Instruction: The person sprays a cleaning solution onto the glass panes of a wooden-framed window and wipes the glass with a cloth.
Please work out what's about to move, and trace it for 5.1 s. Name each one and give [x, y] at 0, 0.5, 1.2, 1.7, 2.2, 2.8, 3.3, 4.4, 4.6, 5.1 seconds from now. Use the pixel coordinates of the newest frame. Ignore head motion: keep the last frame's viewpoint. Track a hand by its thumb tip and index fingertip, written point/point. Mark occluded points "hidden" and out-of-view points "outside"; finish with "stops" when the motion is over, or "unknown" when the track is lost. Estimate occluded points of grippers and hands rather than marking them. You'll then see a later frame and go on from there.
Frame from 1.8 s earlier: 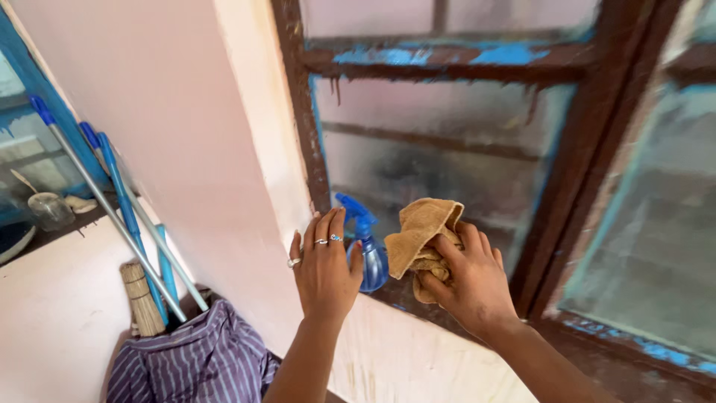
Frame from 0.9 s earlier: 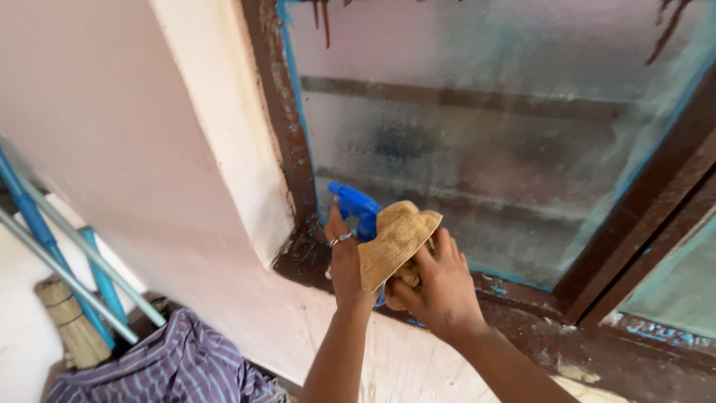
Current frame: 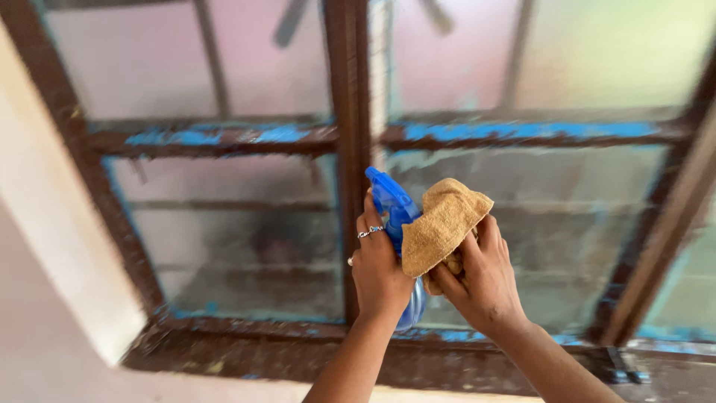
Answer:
blue spray bottle: [399, 244] [536, 119] outside outside outside outside outside outside outside [613, 193]
tan cleaning cloth: [444, 229] [581, 109] outside outside outside outside outside outside outside [628, 154]
left hand: [426, 236]/[367, 193] [556, 103]/[489, 68] outside outside outside outside outside outside outside [601, 184]/[570, 132]
right hand: [434, 265]/[446, 222] [558, 151]/[571, 109] outside outside outside outside outside outside outside [616, 180]/[618, 153]

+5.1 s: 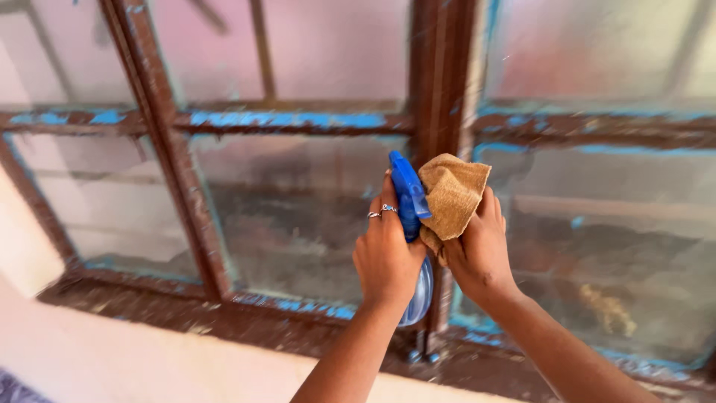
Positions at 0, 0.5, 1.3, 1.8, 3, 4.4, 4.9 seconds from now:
blue spray bottle: [412, 238] [345, 303] [326, 303] [315, 303] [315, 303] hidden hidden
tan cleaning cloth: [451, 199] [388, 291] [373, 315] [393, 315] [571, 71] outside outside
left hand: [426, 227]/[385, 172] [355, 298]/[315, 271] [352, 354]/[300, 308] [339, 363]/[271, 314] [467, 78]/outside outside outside
right hand: [436, 225]/[442, 197] [378, 312]/[379, 288] [363, 337]/[360, 309] [393, 336]/[388, 305] [534, 119]/[584, 44] outside outside

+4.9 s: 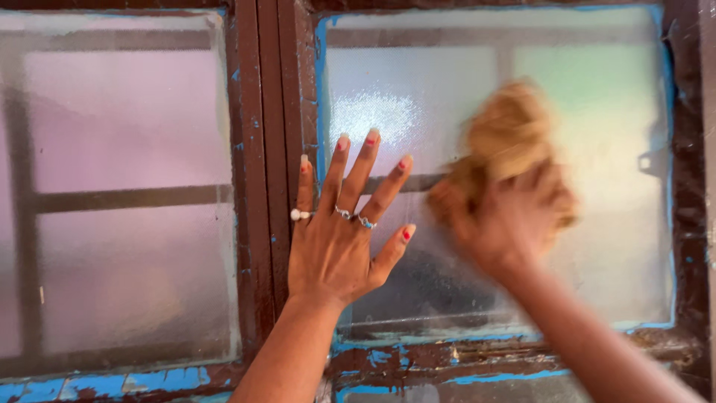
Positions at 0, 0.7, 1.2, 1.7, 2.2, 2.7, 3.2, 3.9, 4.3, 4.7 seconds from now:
tan cleaning cloth: [506, 159] [449, 201] [401, 177] [415, 182] [427, 201] [449, 228] [418, 212] [413, 183] [395, 172] [392, 162]
left hand: [409, 227]/[407, 163] [488, 223]/[461, 156] [439, 217]/[414, 141] [459, 202]/[415, 151] [467, 233]/[444, 165] [486, 273]/[471, 202] [423, 277]/[437, 188] [453, 209]/[423, 147] [437, 199]/[392, 137] [430, 188]/[401, 123]
right hand: [452, 195]/[498, 162] [547, 201]/[546, 150] [563, 214]/[560, 167] [559, 214]/[556, 170] [558, 214]/[556, 170] [560, 211]/[558, 169] [562, 211]/[560, 169] [563, 210]/[563, 160] [560, 209]/[558, 162] [560, 208]/[558, 164]

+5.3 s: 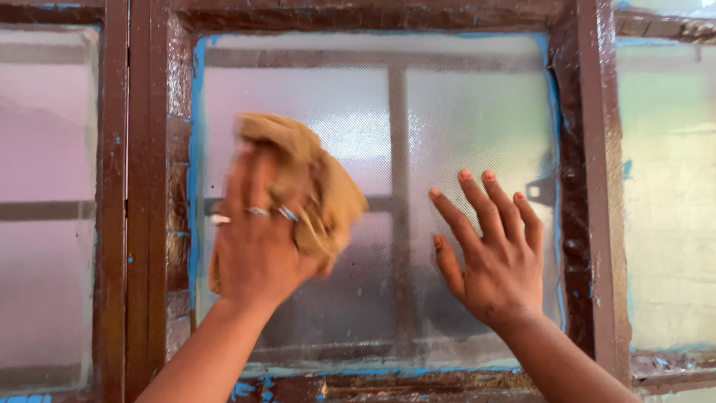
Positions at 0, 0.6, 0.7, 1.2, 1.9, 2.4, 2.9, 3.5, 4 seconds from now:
tan cleaning cloth: [293, 199] [351, 191] [304, 144] [251, 121] [312, 161] [354, 151] [418, 152] [457, 161] [421, 186]
left hand: [332, 234]/[303, 168] [364, 245]/[383, 173] [335, 179]/[322, 129] [295, 157]/[261, 103] [342, 205]/[321, 131] [387, 184]/[373, 135] [359, 178]/[330, 104] [269, 168]/[248, 113] [271, 172]/[249, 117]
right hand: [441, 238]/[437, 193] [436, 204]/[434, 155] [439, 206]/[438, 156] [437, 205]/[438, 157] [444, 199]/[444, 157] [451, 197]/[469, 141] [406, 224]/[399, 149] [396, 198]/[427, 149] [368, 230]/[418, 150]

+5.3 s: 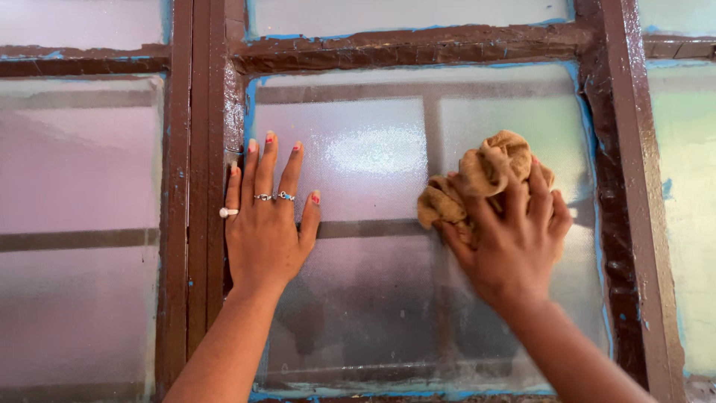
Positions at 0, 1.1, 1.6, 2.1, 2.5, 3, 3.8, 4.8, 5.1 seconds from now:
tan cleaning cloth: [490, 193] [435, 259] [433, 265] [445, 295] [474, 281] [478, 281] [517, 234] [479, 223] [471, 225]
left hand: [312, 195]/[296, 148] [334, 242]/[333, 192] [329, 252]/[327, 202] [326, 252]/[327, 206] [322, 246]/[325, 207] [322, 250]/[325, 210] [315, 249]/[319, 211] stops
right hand: [436, 230]/[452, 180] [394, 288]/[407, 238] [400, 298]/[411, 249] [417, 325]/[429, 275] [428, 312]/[457, 260] [442, 317]/[465, 266] [466, 272]/[483, 228] [441, 253]/[446, 218] [439, 267]/[446, 215]

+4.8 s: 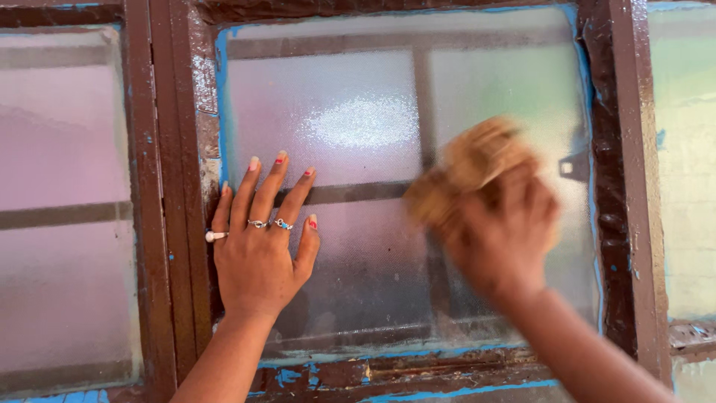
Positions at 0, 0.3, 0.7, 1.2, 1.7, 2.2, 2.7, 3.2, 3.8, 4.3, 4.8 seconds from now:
tan cleaning cloth: [479, 181] [471, 183] [407, 269] [344, 297] [314, 296] [314, 284] [323, 290] [339, 266] [397, 237] [419, 230] [486, 210]
left hand: [306, 216]/[308, 176] [308, 217]/[309, 175] [304, 218]/[305, 176] [251, 275]/[266, 232] [235, 286]/[222, 227] [232, 284]/[216, 225] [229, 283]/[214, 225] [230, 282]/[214, 225] [228, 285]/[214, 226] [232, 284]/[218, 225] [230, 291]/[214, 233]
right hand: [439, 214]/[444, 178] [437, 228]/[444, 174] [377, 331]/[373, 287] [317, 366]/[309, 331] [289, 358]/[282, 320] [282, 343]/[279, 308] [302, 347]/[298, 321] [317, 329]/[305, 298] [395, 286]/[383, 240] [403, 286]/[408, 228] [460, 262]/[475, 205]

